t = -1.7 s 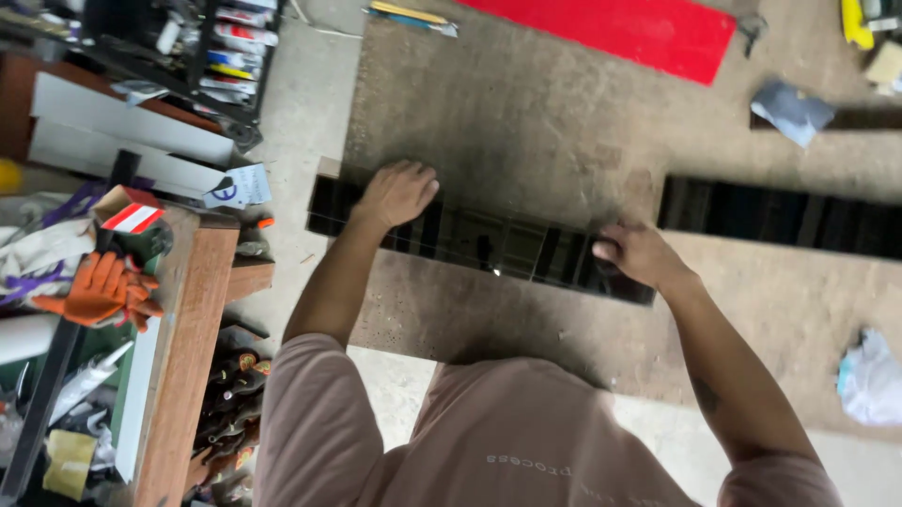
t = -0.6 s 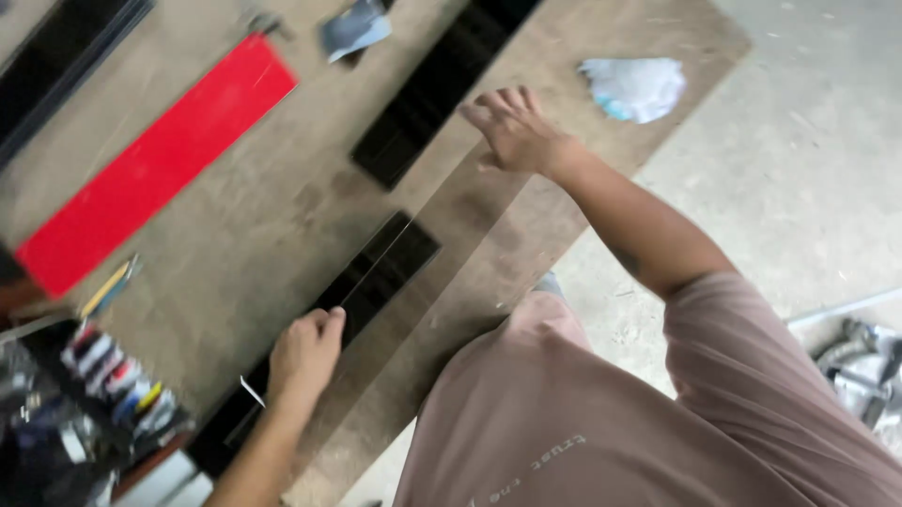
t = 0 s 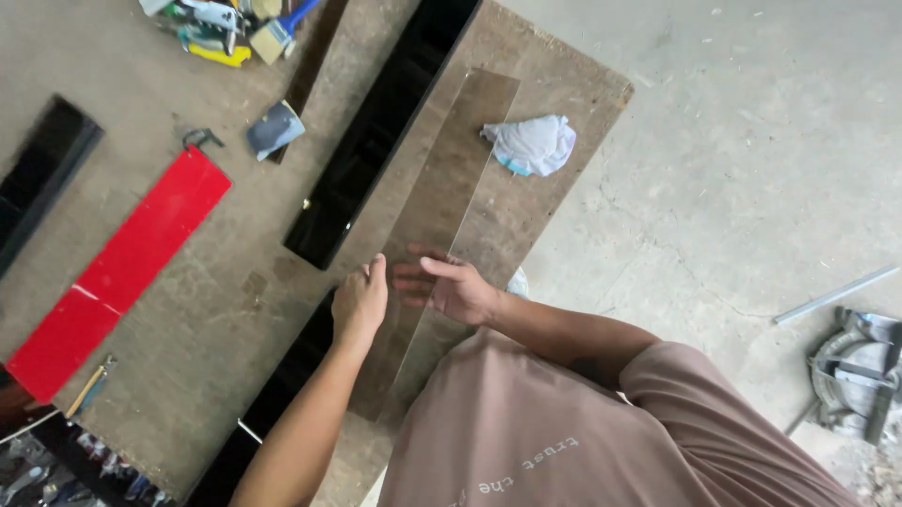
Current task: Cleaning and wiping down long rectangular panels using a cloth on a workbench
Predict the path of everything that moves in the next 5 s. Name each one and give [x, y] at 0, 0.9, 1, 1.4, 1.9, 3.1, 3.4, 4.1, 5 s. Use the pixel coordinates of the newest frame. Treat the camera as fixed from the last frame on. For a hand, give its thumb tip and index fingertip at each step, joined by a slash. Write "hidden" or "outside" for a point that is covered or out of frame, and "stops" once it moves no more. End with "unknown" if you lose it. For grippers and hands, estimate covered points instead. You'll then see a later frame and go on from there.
long tinted glass panel: [430, 246] [430, 243] [430, 236] [422, 232] [400, 245] [418, 243] [430, 240] [432, 238] [432, 225]
white cleaning cloth: [533, 144] [533, 144] [533, 144] [534, 133] [564, 158] [367, 345] [489, 105] [465, 154] [395, 269]
left hand: [379, 254]/[377, 284] [327, 359]/[363, 326] [331, 356]/[355, 319] [322, 353]/[347, 322] [303, 354]/[338, 316] [307, 364]/[356, 340] [332, 372]/[362, 342] [321, 356]/[356, 335] [316, 357]/[347, 334]
right hand: [423, 266]/[408, 247] [435, 255]/[425, 233] [441, 254]/[433, 242] [518, 165]/[514, 124] [563, 179]/[569, 167] [399, 355]/[353, 349] [468, 152]/[457, 119] [466, 161]/[447, 134] [394, 316]/[374, 274]

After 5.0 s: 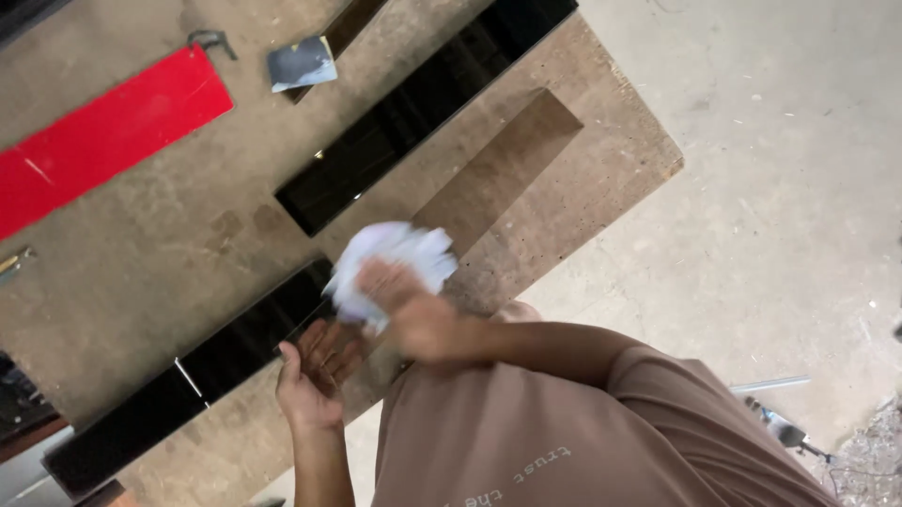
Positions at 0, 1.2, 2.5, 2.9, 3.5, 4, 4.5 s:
long tinted glass panel: [444, 237] [423, 257] [454, 255] [453, 233] [451, 238] [449, 255] [477, 252]
white cleaning cloth: [390, 270] [371, 316] [539, 170] [626, 71] [313, 411] [431, 271] [472, 268]
left hand: [281, 343]/[318, 321] [286, 354]/[325, 332] [303, 375]/[339, 350] [296, 368]/[335, 348] [327, 353]/[354, 346] [324, 355]/[355, 341] [313, 385]/[373, 360]
right hand: [377, 321]/[370, 272] [414, 325]/[375, 309] [531, 182]/[511, 174] [615, 88]/[610, 95] [369, 406]/[332, 391] [446, 271]/[431, 256] [485, 256]/[463, 270]

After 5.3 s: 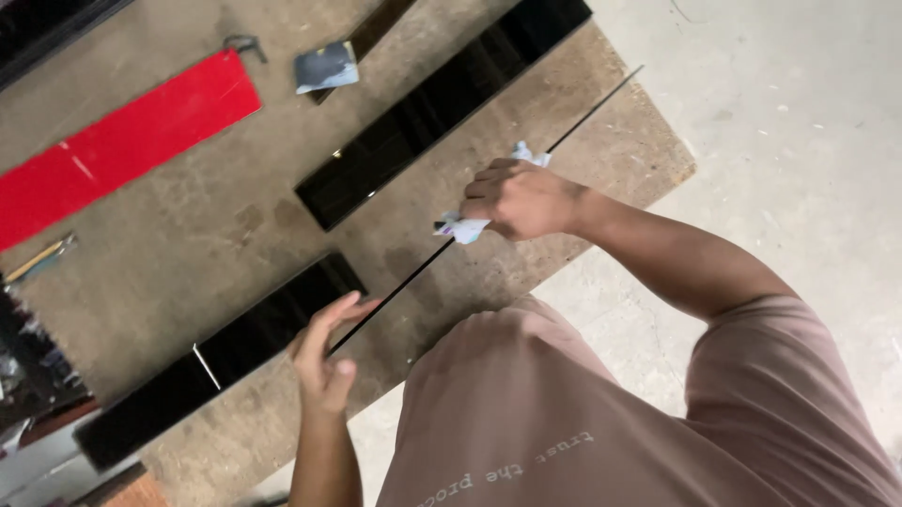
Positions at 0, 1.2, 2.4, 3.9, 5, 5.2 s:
long tinted glass panel: [486, 211] [468, 223] [460, 209] [444, 219] [445, 188] [446, 184]
white cleaning cloth: [486, 200] [473, 203] [512, 125] [496, 181] [587, 102] [586, 106]
left hand: [353, 354]/[365, 301] [341, 336]/[361, 340] [335, 314]/[352, 312] [330, 312]/[357, 318] [286, 323]/[317, 324] [275, 319]/[309, 322]
right hand: [471, 223]/[478, 217] [468, 203]/[463, 187] [499, 160]/[500, 122] [484, 216]/[482, 185] [561, 57]/[567, 57] [555, 66]/[565, 77]

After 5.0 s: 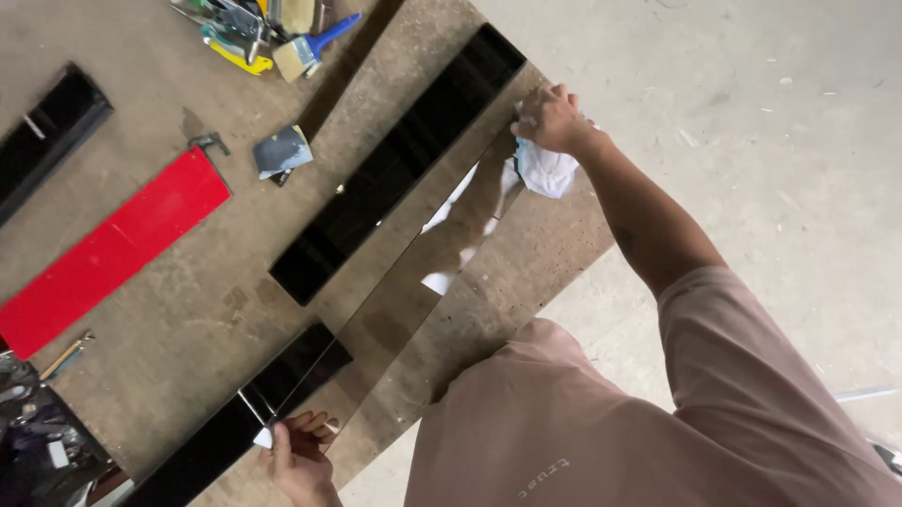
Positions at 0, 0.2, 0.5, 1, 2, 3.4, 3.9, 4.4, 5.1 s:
long tinted glass panel: [416, 268] [417, 262] [367, 269] [386, 234] [384, 167] [375, 175] [376, 175] [372, 172] [371, 186]
white cleaning cloth: [545, 162] [545, 166] [516, 133] [540, 133] [524, 63] [520, 53] [514, 89] [526, 66] [400, 352]
left hand: [278, 424]/[309, 417] [268, 420]/[304, 413] [194, 399]/[216, 390] [237, 322]/[246, 334] [260, 252]/[254, 265] [249, 267]/[220, 275] [255, 262]/[264, 280] [325, 272]/[304, 225] [195, 437]/[177, 434]
right hand: [511, 125]/[519, 120] [507, 134]/[521, 139] [476, 90]/[494, 101] [503, 99]/[507, 101] [484, 30]/[491, 23] [475, 12]/outside [462, 38]/[493, 62] [464, 90]/[450, 40] [367, 350]/[363, 335]

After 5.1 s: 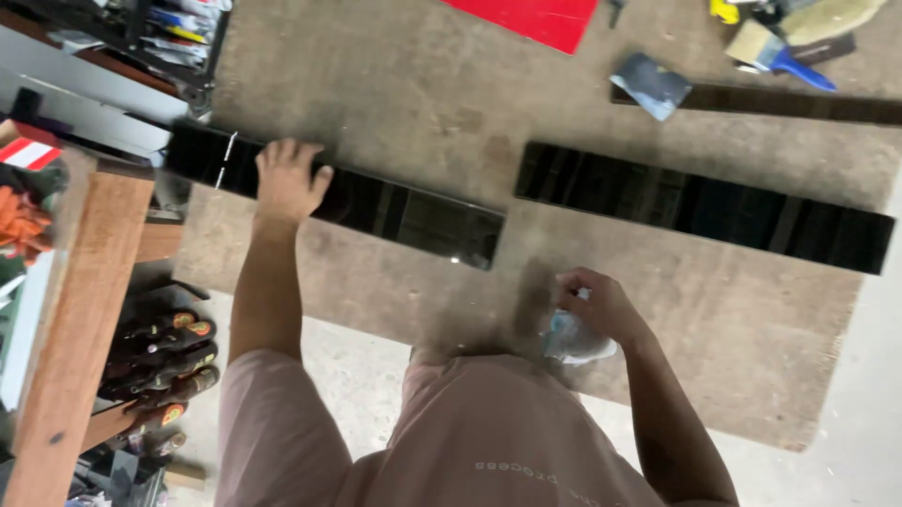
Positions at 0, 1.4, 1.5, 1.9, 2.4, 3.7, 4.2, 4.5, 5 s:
long tinted glass panel: [335, 196] [354, 188] [387, 186] [594, 327] [643, 356] [610, 303] [630, 320] [656, 329] [643, 330]
white cleaning cloth: [578, 334] [501, 330] [508, 376] [492, 388] [559, 385] [496, 400] [646, 305] [495, 257] [531, 302]
left hand: [332, 171]/[322, 150] [343, 136]/[331, 143] [365, 149]/[354, 154] [602, 274]/[566, 266] [684, 292]/[652, 268] [494, 224]/[522, 247] [455, 235]/[503, 264] [480, 226]/[494, 253] [475, 233]/[514, 258]
right hand: [557, 300]/[558, 284] [500, 284]/[520, 280] [502, 328]/[517, 321] [522, 329]/[520, 294] [612, 346]/[607, 327] [509, 412]/[513, 397] [597, 309]/[622, 283] [466, 295]/[488, 255] [503, 339]/[524, 296]

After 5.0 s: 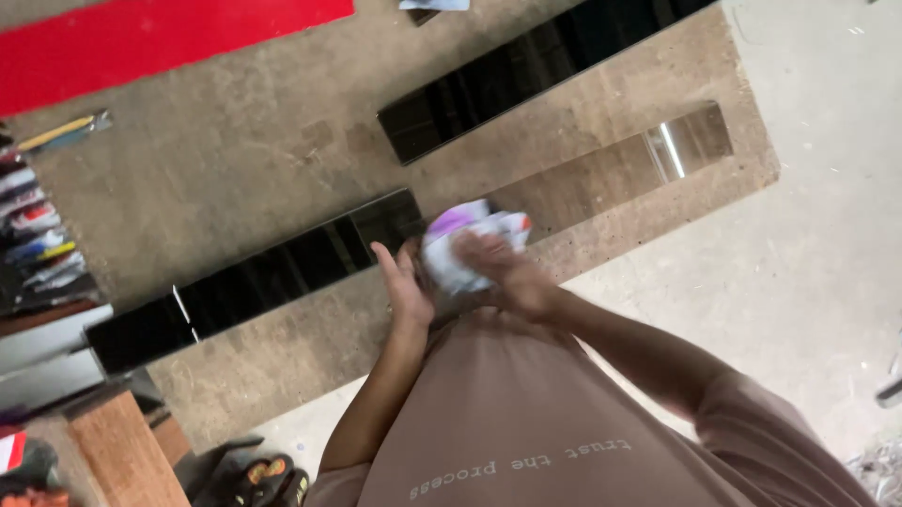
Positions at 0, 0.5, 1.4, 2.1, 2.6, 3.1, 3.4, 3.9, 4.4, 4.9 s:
long tinted glass panel: [564, 197] [577, 191] [559, 195] [555, 199] [567, 190] [558, 187] [549, 189] [543, 182] [552, 173] [564, 168]
white cleaning cloth: [472, 245] [496, 222] [627, 154] [648, 155] [518, 192] [495, 234] [508, 222] [590, 185] [853, 142] [494, 171]
left hand: [378, 231]/[428, 223] [408, 230]/[426, 234] [395, 223]/[423, 229] [402, 236]/[424, 240] [363, 239]/[429, 226] [400, 226]/[423, 226] [392, 224]/[411, 227] [387, 218]/[415, 218] [396, 199]/[410, 211] [403, 223]/[411, 227]
right hand: [475, 291]/[464, 245] [492, 254]/[491, 209] [631, 162]/[632, 130] [623, 150]/[635, 128] [508, 251]/[493, 202] [499, 290]/[479, 249] [488, 287]/[490, 225] [579, 209]/[574, 194] [831, 133]/[823, 133] [472, 200]/[476, 173]

